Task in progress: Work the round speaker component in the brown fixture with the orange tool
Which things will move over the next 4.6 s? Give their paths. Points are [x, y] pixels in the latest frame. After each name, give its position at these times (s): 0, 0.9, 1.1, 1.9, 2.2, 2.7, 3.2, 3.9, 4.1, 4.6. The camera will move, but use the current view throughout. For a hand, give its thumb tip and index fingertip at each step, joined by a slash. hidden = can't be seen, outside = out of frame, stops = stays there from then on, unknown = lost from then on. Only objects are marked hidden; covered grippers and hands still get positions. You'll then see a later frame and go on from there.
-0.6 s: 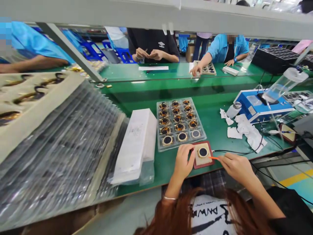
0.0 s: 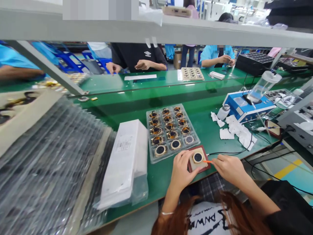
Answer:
orange stick tool: [209, 162] [209, 173] [211, 181] [211, 177] [212, 177] [212, 177] [209, 177] [213, 182] [212, 184] [211, 185]
left hand: [198, 167]/[194, 153] [205, 179]/[201, 172] [205, 184]/[202, 185] [202, 182]/[204, 180] [199, 179]/[203, 181] [199, 176]/[203, 180] [200, 173]/[200, 178] [200, 194]/[201, 185] [212, 194]/[208, 185] [205, 190]/[206, 191]
right hand: [214, 162]/[215, 166] [220, 174]/[216, 171] [220, 180]/[214, 176] [222, 178]/[217, 174] [224, 177]/[218, 173] [224, 178]/[219, 174] [218, 178]/[213, 175] [223, 183]/[218, 179] [222, 183]/[216, 179] [219, 186]/[215, 180]

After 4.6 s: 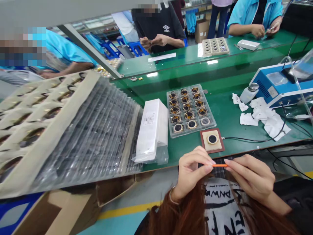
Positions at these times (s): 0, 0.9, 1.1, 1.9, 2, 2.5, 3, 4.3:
orange stick tool: [220, 165] [243, 133] [240, 136] [219, 160] [219, 160] [217, 161] [218, 157] [226, 143]
left hand: [213, 168]/[214, 170] [203, 142]/[204, 139] [203, 142]/[204, 139] [210, 157]/[213, 158] [210, 157]/[211, 159] [213, 159]/[215, 162] [208, 155]/[211, 157] [208, 142]/[208, 140]
right hand: [229, 168]/[225, 162] [252, 139]/[248, 140] [242, 131]/[241, 136] [229, 163]/[221, 159] [229, 164]/[221, 160] [226, 164]/[219, 161] [228, 160]/[221, 159] [230, 143]/[230, 144]

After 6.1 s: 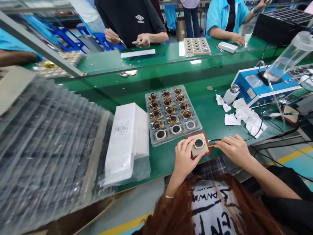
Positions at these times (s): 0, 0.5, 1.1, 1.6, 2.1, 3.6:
orange stick tool: [212, 146] [211, 147] [207, 147] [209, 149] [217, 146] [209, 134]
round gold-rimmed component with black center: [199, 143] [199, 143] [199, 143] [199, 143] [190, 129] [187, 124]
left hand: [202, 153]/[196, 141] [202, 153]/[195, 140] [202, 153]/[193, 137] [202, 152]/[193, 137] [194, 134]/[189, 124] [171, 122]/[169, 124]
right hand: [216, 145]/[217, 144] [214, 146]/[215, 149] [216, 149]/[214, 152] [212, 149]/[214, 151] [218, 147]/[216, 153] [213, 137]/[207, 139]

